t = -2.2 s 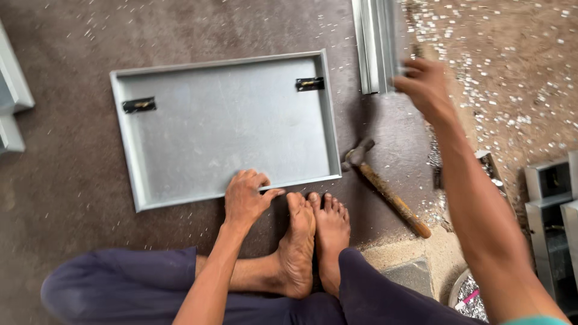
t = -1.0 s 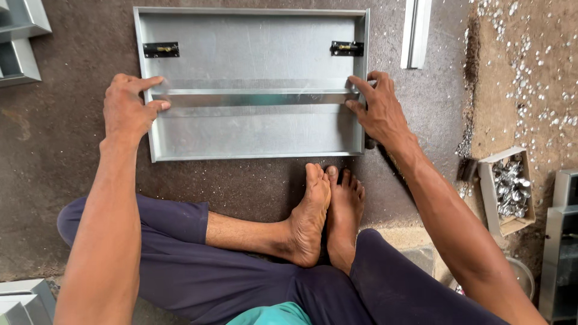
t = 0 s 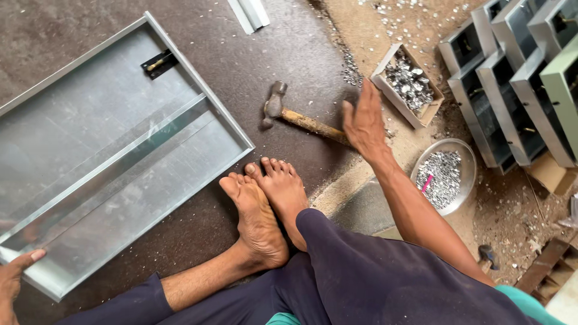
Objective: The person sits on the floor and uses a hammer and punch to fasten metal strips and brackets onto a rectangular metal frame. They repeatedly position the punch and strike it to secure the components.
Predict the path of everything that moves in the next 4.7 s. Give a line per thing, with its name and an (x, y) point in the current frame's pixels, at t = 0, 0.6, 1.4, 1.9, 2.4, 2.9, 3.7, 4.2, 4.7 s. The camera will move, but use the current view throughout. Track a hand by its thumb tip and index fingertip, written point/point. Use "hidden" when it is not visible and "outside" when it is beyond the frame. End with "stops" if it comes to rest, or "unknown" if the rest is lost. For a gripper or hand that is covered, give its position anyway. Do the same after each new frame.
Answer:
rectangular metal tray with two latches: (101, 155) (101, 155) (101, 155) (101, 155) (101, 155) (71, 173) (79, 168) (94, 152) (97, 154)
folded metal strip: (107, 170) (103, 170) (104, 167) (101, 168) (115, 163) (105, 168) (99, 171) (119, 154) (113, 160)
small heap of rivets: (350, 70) (342, 68) (329, 63) (313, 63) (294, 63) stops
left hand: (53, 236)/(54, 239) (43, 248)/outside (44, 246)/outside (40, 249)/outside (48, 247)/outside (35, 257)/outside (39, 256)/outside (57, 239)/outside (309, 143)/(307, 129)
right hand: (342, 98)/(367, 77) (320, 74)/(353, 52) (312, 73)/(342, 47) (284, 63)/(303, 28) (313, 83)/(317, 77) (256, 62)/(252, 58) (185, 88)/(207, 90) (211, 77)/(226, 77) (370, 107)/(372, 100)

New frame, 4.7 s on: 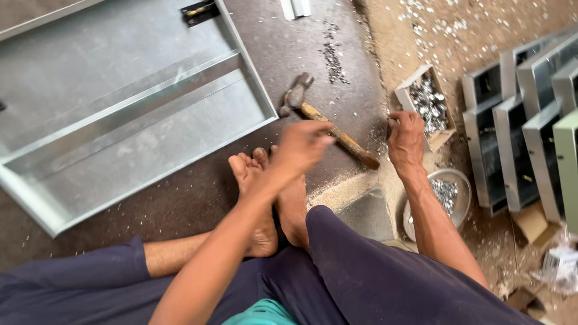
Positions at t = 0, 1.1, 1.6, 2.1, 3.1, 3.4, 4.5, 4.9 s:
rectangular metal tray with two latches: (113, 99) (113, 99) (113, 99) (113, 99) (113, 99) (111, 97) (127, 92) (127, 92)
folded metal strip: (125, 112) (125, 112) (125, 112) (125, 112) (125, 112) (117, 108) (113, 87) (113, 87)
wooden-handled hammer: (329, 126) (328, 113) (269, 57) (302, 59) (342, 139) (342, 139) (332, 126) (349, 117)
short steel punch: (391, 128) (174, 11) (192, 24) (223, 42) outside outside outside (243, 33)
left hand: (325, 141)/(325, 127) (190, 13)/outside (210, 31)/(200, 19) (216, 43)/(221, 25) (14, 160)/outside (27, 175)/outside (31, 151)/outside (246, 45)/(243, 26)
right hand: (388, 122)/(391, 115) (343, 147)/(340, 152) (300, 101)/(307, 121) (320, 104)/(323, 124) (352, 93)/(353, 88) (339, 62)/(340, 56) (323, 132)/(336, 112) (353, 156)/(354, 159)

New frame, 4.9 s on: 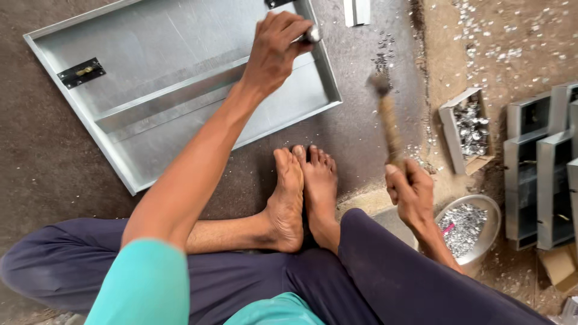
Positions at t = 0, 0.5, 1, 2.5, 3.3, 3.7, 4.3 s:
rectangular metal tray with two latches: (185, 79) (185, 79) (185, 79) (183, 58) (200, 79) (206, 85) (195, 59)
wooden-handled hammer: (390, 129) (364, 118) (408, 107) (377, 167) (374, 162) (351, 111) (296, 75)
short steel punch: (307, 36) (310, 47) (307, 44) (206, 124) (213, 113) (220, 116) (209, 47)
left hand: (307, 47)/(309, 29) (309, 56)/(313, 43) (310, 50)/(312, 40) (231, 131)/(205, 121) (247, 123)/(219, 119) (253, 127)/(227, 124) (220, 49)/(217, 42)
right hand: (392, 169)/(390, 171) (374, 158)/(370, 170) (397, 137)/(390, 152) (370, 63)/(375, 62) (371, 167)/(386, 151) (362, 156)/(362, 149) (322, 116)/(329, 131)

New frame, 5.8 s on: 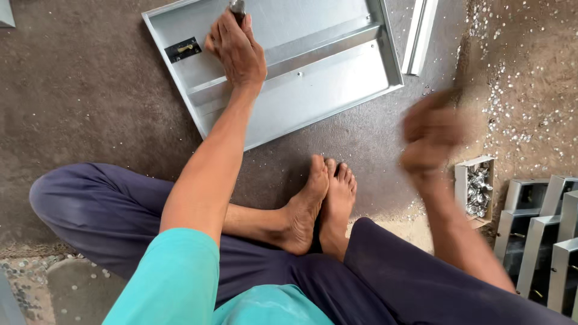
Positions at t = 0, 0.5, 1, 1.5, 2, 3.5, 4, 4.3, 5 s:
rectangular metal tray with two latches: (273, 52) (273, 52) (292, 3) (228, 41) (209, 63) (227, 72) stops
wooden-handled hammer: (447, 99) (393, 164) (407, 169) (407, 169) (407, 169) (395, 164) (363, 80) (538, 156) (359, 102)
short steel punch: (237, 11) (295, 66) (273, 97) (248, 134) (247, 122) (323, 23) (313, 28) (334, 56) (298, 10)
left hand: (245, 16)/(237, 11) (299, 74)/(289, 66) outside (276, 142)/(255, 141) (270, 142)/(246, 124) (325, 30)/(318, 13) (323, 38)/(318, 32) (339, 67)/(338, 54) (309, 6)/(297, 10)
right hand: (405, 121)/(399, 127) (395, 193)/(396, 197) (356, 103)/(353, 91) (362, 113)/(363, 102) (416, 80)/(417, 79) (403, 197)/(414, 197) (379, 133)/(368, 148) (482, 151)/(446, 157) (365, 146)/(364, 162)

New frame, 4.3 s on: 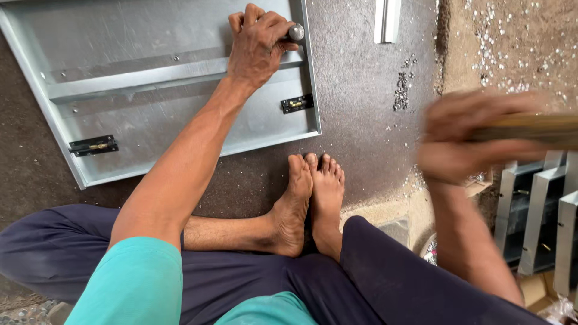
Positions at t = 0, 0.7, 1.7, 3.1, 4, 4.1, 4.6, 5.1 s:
rectangular metal tray with two latches: (172, 81) (172, 81) (175, 72) (200, 60) (200, 60) (200, 60) (208, 68) (220, 48)
wooden-handled hammer: (533, 129) (330, 82) (372, 154) (351, 98) (419, 122) (347, 101) (394, 170) (394, 170)
short steel punch: (293, 34) outside (286, 110) hidden outside outside (191, 153) (219, 104)
left hand: (300, 47)/(297, 30) outside (295, 126)/(279, 112) unknown
right hand: (469, 128)/(430, 137) (346, 128)/(348, 144) (328, 56)/(324, 45) (361, 143)/(356, 156) (418, 120)/(396, 126) (358, 146)/(353, 156) (411, 139)/(414, 133) (405, 106)/(408, 103)

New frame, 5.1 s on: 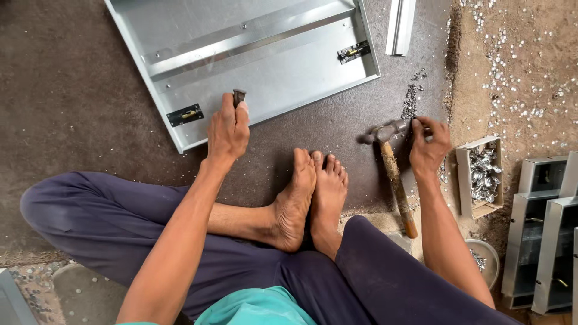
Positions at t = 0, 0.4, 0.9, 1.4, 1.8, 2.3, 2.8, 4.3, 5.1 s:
rectangular metal tray with two latches: (246, 45) (261, 37) (253, 60) (256, 73) (258, 66) (258, 61) (254, 48) stops
wooden-handled hammer: (394, 176) (394, 176) (377, 158) (365, 112) (306, 90) (300, 87) (310, 84) (445, 59) (343, 113)
short steel punch: (238, 98) (213, 40) (254, 108) (254, 112) (255, 111) (255, 107) (237, 93) hidden outside
left hand: (241, 105)/(240, 110) (234, 59)/(215, 51) (273, 120)/(251, 107) (269, 125)/(251, 118) (270, 125)/(252, 114) (270, 122)/(253, 113) (250, 94)/(244, 94) unknown
right hand: (417, 122)/(420, 119) (320, 111)/(320, 101) (370, 153)/(382, 143) (373, 163)/(371, 157) (332, 134)/(337, 143) (327, 130)/(335, 145) (330, 128)/(336, 139) (401, 109)/(382, 116) (356, 154)/(358, 158)

